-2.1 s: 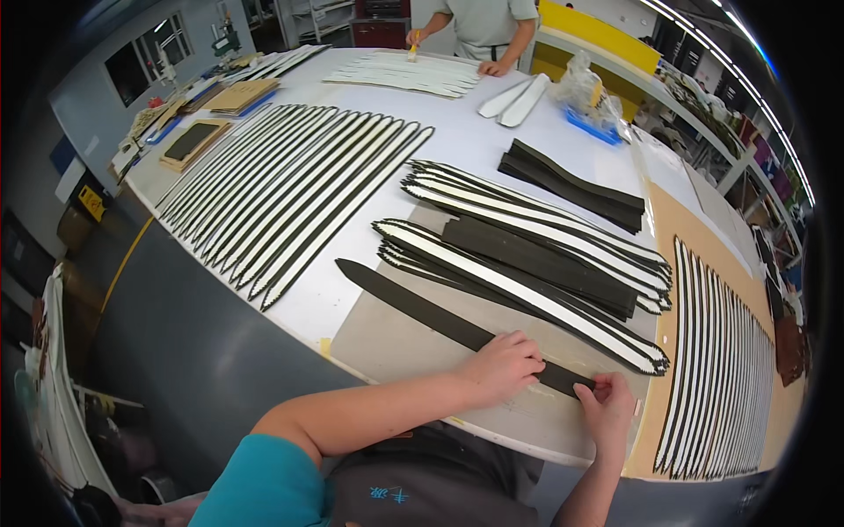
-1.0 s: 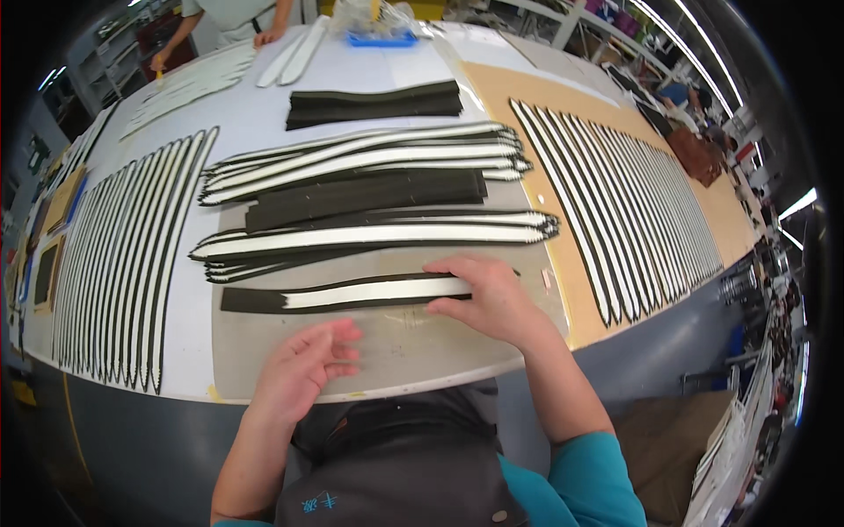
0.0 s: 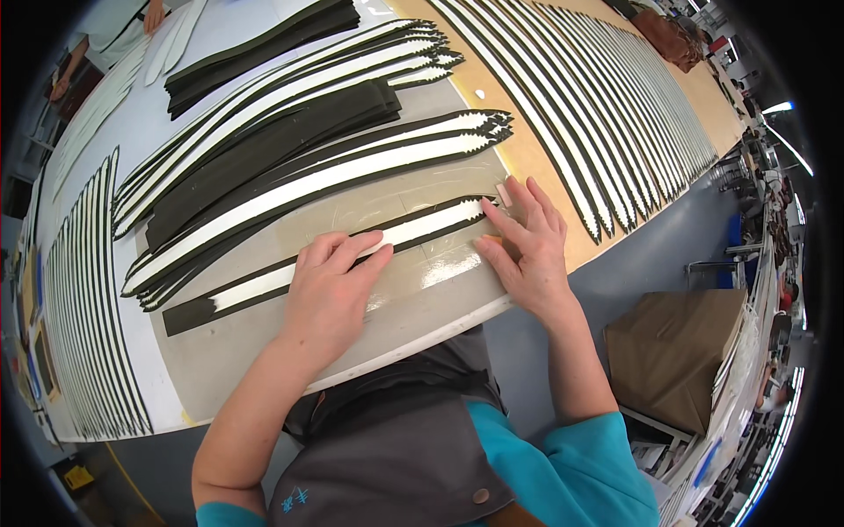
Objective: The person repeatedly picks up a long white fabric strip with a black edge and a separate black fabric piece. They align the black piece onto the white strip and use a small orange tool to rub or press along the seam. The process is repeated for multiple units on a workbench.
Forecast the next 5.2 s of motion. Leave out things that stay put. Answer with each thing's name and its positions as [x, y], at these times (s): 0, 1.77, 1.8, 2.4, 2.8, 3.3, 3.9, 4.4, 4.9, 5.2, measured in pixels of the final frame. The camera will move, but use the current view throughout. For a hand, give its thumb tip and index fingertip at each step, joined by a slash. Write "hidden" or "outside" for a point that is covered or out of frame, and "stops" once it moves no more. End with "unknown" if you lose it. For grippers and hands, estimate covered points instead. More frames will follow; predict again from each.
black fabric strip with white center: [330, 260] [327, 265] [326, 267] [322, 265] [324, 265] [310, 265] [287, 277] stops
left hand: [366, 278]/[386, 250] [384, 265]/[411, 237] [386, 264]/[412, 237] [397, 257]/[421, 234] [409, 249]/[426, 227] [423, 232]/[400, 220] [375, 257]/[374, 228] [368, 261]/[374, 236] [350, 252]/[372, 241] [350, 265]/[375, 246]
right hand: [480, 245]/[485, 207] [483, 219]/[495, 188] [484, 214]/[497, 185] [442, 214]/[443, 203] [435, 216]/[440, 216] [435, 238]/[421, 228] [457, 262]/[410, 229] [456, 266]/[408, 234] [450, 273]/[403, 242] [447, 270]/[398, 243]

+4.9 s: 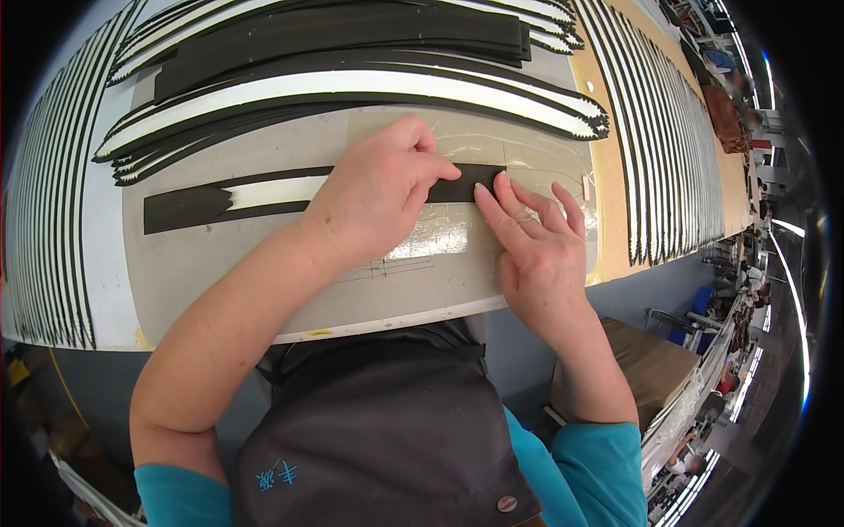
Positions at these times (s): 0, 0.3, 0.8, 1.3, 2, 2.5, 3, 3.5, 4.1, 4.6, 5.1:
black fabric strip with white center: [320, 188] [321, 188] [323, 182] [324, 178] [320, 176] [313, 181] [320, 193] [316, 192] [335, 196] [345, 194] [335, 198]
left hand: [419, 179]/[452, 177] [413, 193]/[448, 183] [417, 220]/[438, 178] [420, 215]/[438, 178] [419, 219]/[448, 179] [413, 231]/[420, 165] [410, 248]/[419, 179] [414, 193]/[430, 159] [393, 216]/[415, 191] [393, 220]/[414, 193] [388, 218]/[399, 194]
right hand: [514, 241]/[485, 191] [513, 237]/[479, 190] [498, 229]/[482, 185] [508, 180]/[495, 159] [494, 161]/[489, 152] [460, 229]/[470, 168] [492, 225]/[488, 183] [490, 190]/[492, 162] [478, 245]/[481, 202] [477, 251]/[483, 204] [487, 247]/[490, 205]

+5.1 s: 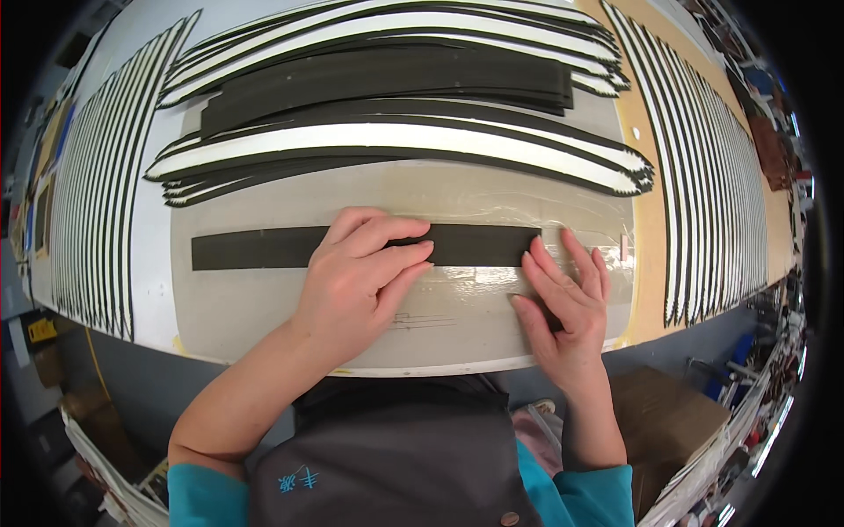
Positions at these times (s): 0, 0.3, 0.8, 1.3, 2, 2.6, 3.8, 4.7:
black fabric strip with white center: [369, 245] [364, 242] [364, 240] [364, 243] [367, 228] [354, 221] [357, 224] [373, 223]
small orange tool: hidden hidden hidden hidden hidden [453, 244] [444, 265] [556, 313]
left hand: [418, 270]/[429, 248] [409, 269]/[426, 245] [406, 270]/[430, 246] [404, 264]/[421, 248] [408, 263]/[437, 241] [418, 262]/[444, 242] [425, 263]/[445, 239] [432, 268]/[451, 247]
right hand: [516, 302]/[521, 260] [523, 298]/[525, 254] [521, 295]/[524, 256] [514, 298]/[518, 257] [596, 279]/[607, 267] [479, 216]/[491, 216] [472, 244]/[479, 245] [569, 293]/[574, 285]

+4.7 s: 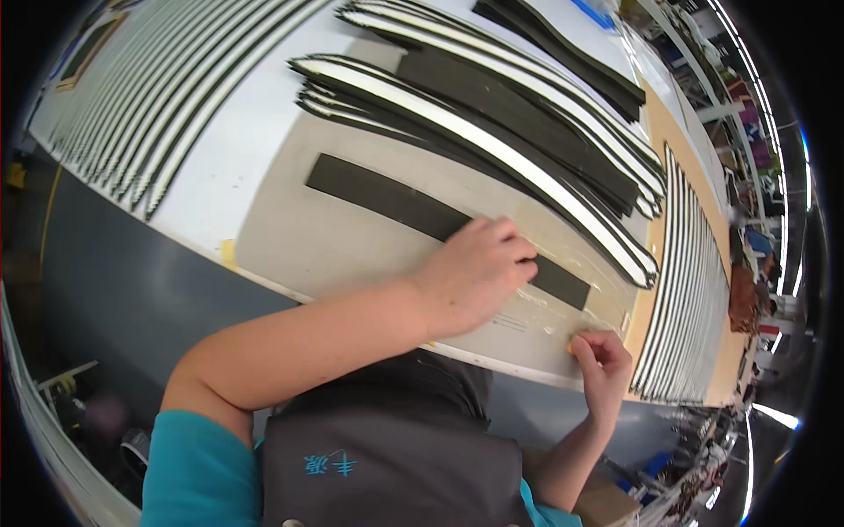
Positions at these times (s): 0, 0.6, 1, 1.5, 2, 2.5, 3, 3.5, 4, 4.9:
black fabric strip with white center: [462, 229] [456, 241] [529, 121] stops
black fabric strip with white center: [491, 142] [491, 142] [491, 142] [497, 169] [507, 223] [482, 245] [482, 251] [486, 255] [472, 255] [464, 241]
left hand: [506, 282]/[525, 273] [354, 207]/[344, 180] [448, 65]/[444, 48] [442, 154]/[454, 122] [419, 193]/[438, 149] [446, 284]/[483, 259] [455, 284]/[484, 257] [477, 269]/[495, 260] [539, 295]/[559, 287] [542, 295]/[572, 292]
right hand: [575, 340]/[580, 336] [552, 290]/[569, 278] [629, 179]/[635, 174] [579, 248]/[602, 224] [585, 298]/[617, 274] [571, 331]/[604, 309] [573, 330]/[599, 309] [579, 326]/[600, 309] [580, 328]/[601, 310] [615, 320]/[627, 307]

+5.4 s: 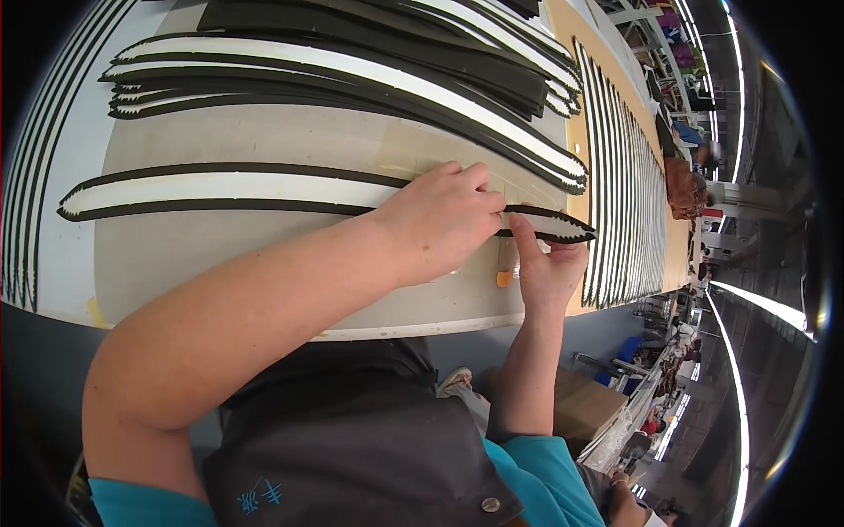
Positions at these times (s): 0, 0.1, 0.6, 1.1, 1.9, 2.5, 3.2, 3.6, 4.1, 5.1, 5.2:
black fabric strip with white center: [336, 191] [336, 191] [331, 191] [347, 194] [360, 197] [350, 194] [367, 198] [361, 198] [349, 194] [322, 179] [322, 187]
left hand: [461, 231]/[488, 223] [464, 232]/[490, 224] [476, 230]/[492, 219] [463, 235]/[481, 203] [455, 233]/[480, 198] [404, 223]/[431, 202] [400, 225]/[428, 211] [398, 226]/[428, 203] [404, 224]/[434, 201] [407, 215]/[422, 206] [399, 229]/[416, 217]
right hand: [513, 218]/[525, 204] [512, 218]/[519, 209] [499, 247]/[499, 218] [493, 257]/[492, 219] [486, 247]/[487, 211] [486, 250]/[483, 211] [434, 290]/[463, 215] [453, 277]/[467, 221] [472, 258]/[475, 223] [484, 231]/[493, 218] [477, 249]/[482, 228]

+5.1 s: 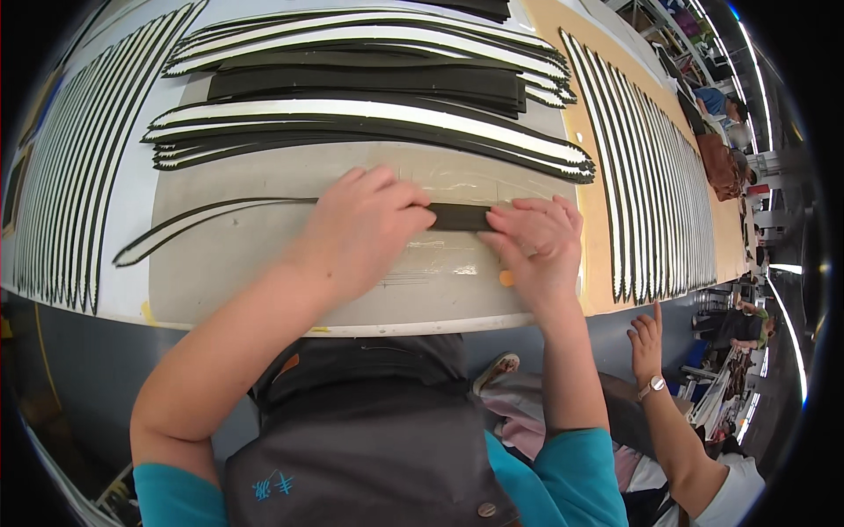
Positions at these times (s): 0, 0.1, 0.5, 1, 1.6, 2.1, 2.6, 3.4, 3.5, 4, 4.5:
black fabric strip with white center: [330, 204] [331, 210] [345, 214] [350, 215] [341, 213] [343, 214] [344, 212] [329, 211] [331, 212] [337, 210] [311, 209]
small orange tool: [506, 278] [506, 278] [506, 278] [506, 278] [506, 278] [506, 278] [506, 278] [506, 278] [506, 278] [510, 277] [450, 211]
left hand: [406, 226]/[420, 216] [400, 239]/[416, 228] [393, 239]/[417, 221] [389, 242]/[413, 220] [385, 248]/[419, 221] [387, 257]/[416, 222] [389, 253]/[415, 221] [378, 250]/[400, 219] [381, 255]/[405, 218] [382, 257]/[406, 217] [393, 260]/[408, 218]
right hand: [489, 234]/[494, 219] [486, 253]/[487, 231] [478, 261]/[490, 223] [476, 263]/[488, 225] [485, 268]/[492, 226] [483, 268]/[493, 225] [482, 262]/[494, 224] [484, 264]/[494, 225] [484, 265]/[495, 225] [517, 290]/[529, 270] [461, 216]/[472, 209]

